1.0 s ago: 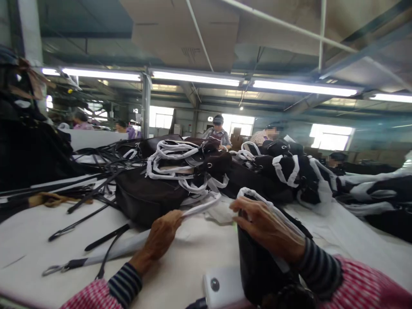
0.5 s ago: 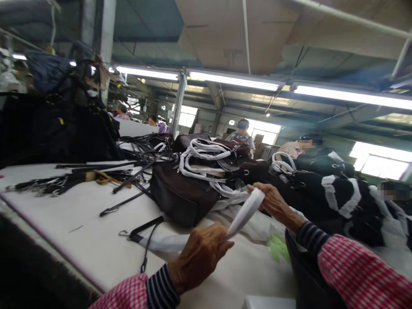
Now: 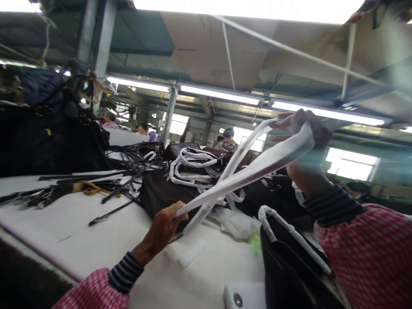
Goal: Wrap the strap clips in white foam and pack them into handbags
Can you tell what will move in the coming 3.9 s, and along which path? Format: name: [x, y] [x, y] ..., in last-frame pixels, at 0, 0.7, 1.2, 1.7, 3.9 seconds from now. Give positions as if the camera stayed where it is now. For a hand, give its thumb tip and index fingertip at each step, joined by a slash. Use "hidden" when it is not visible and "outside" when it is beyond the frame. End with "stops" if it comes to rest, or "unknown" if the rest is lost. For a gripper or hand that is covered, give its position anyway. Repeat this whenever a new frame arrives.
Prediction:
black strap in white foam sleeve: [283, 150] hidden hidden hidden outside

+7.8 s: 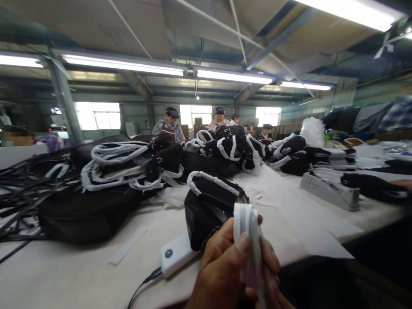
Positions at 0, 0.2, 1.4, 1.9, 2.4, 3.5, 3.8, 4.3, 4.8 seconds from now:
black strap in white foam sleeve: [247, 236] [213, 219] [79, 256] [91, 243] [97, 281] [98, 271] [102, 271] stops
left hand: [251, 234]/[263, 224] [219, 212]/[223, 207] [91, 234]/[99, 225] [108, 222]/[106, 217] outside/[108, 280] [88, 295]/[113, 274] [95, 298]/[112, 277] [104, 303]/[110, 278] [105, 296]/[111, 279]

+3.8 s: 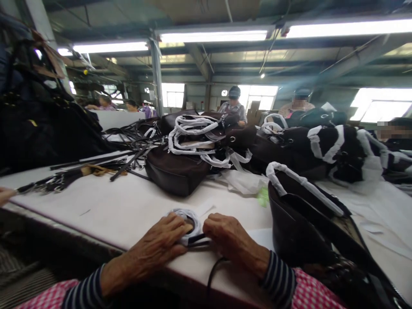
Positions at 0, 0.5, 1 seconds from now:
left hand: [183, 245]/[194, 235] [188, 253]/[192, 235] [188, 247]/[193, 236]
right hand: [211, 234]/[208, 241] [208, 240]/[201, 246] [205, 245]/[195, 241]

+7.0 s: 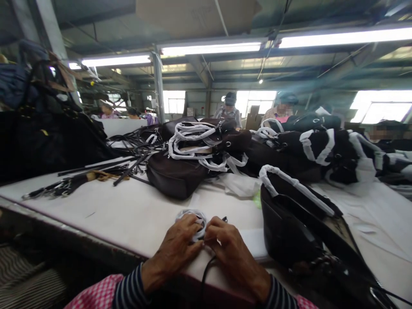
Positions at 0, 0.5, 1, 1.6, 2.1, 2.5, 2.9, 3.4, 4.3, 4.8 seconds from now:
black strap in white foam sleeve: [192, 223] [193, 230] stops
white foam strip: [210, 240] [192, 235] [190, 238] stops
left hand: [201, 240]/[204, 233] [195, 223]/[196, 215] [195, 214]/[193, 221] [197, 214]/[195, 219] [196, 213]/[193, 220] [196, 213]/[194, 219] [196, 213]/[195, 217] [197, 212]/[195, 218] [198, 215]/[193, 224] [196, 211]/[192, 222]
right hand: [210, 239]/[207, 247] [200, 230]/[200, 227] [198, 226]/[200, 220] [196, 223]/[197, 223] [196, 222]/[197, 221] [197, 224]/[196, 223] [197, 224]/[197, 221] [193, 222]/[199, 219] [195, 222]/[197, 220] [201, 237]/[201, 235]

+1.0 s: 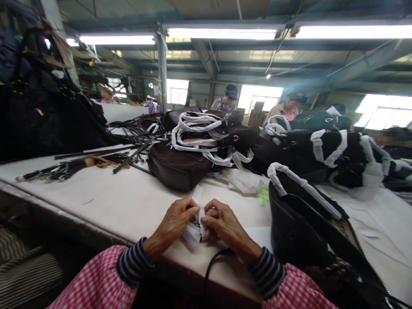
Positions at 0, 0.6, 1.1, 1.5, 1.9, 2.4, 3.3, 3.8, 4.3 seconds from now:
right hand: [203, 221]/[205, 215] [201, 218]/[201, 218] [201, 217]/[201, 216] [201, 219]/[200, 217] [202, 218]/[202, 216] [197, 217]/[203, 214] [200, 217]/[201, 215] [205, 233]/[206, 231] [202, 228]/[203, 224]

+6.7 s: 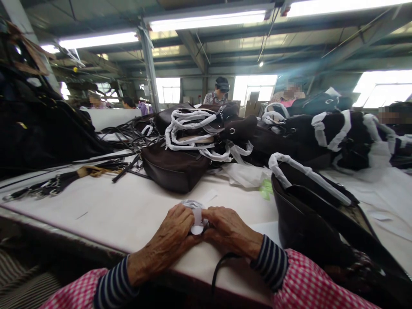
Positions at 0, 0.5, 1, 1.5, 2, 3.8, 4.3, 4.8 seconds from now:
black strap in white foam sleeve: [194, 217] [195, 214] [193, 215] [192, 216] [194, 214] hidden hidden [186, 217]
left hand: [198, 234]/[198, 228] [199, 232]/[198, 225] [199, 235]/[202, 225] [195, 232]/[195, 220] [198, 232]/[199, 236] [119, 154]/[114, 153] [134, 156]/[128, 157] [145, 132]/[145, 130]
right hand: [204, 233]/[200, 224] [205, 231]/[201, 228] [198, 217]/[198, 222] [198, 213]/[201, 221] [200, 213]/[204, 222] unknown

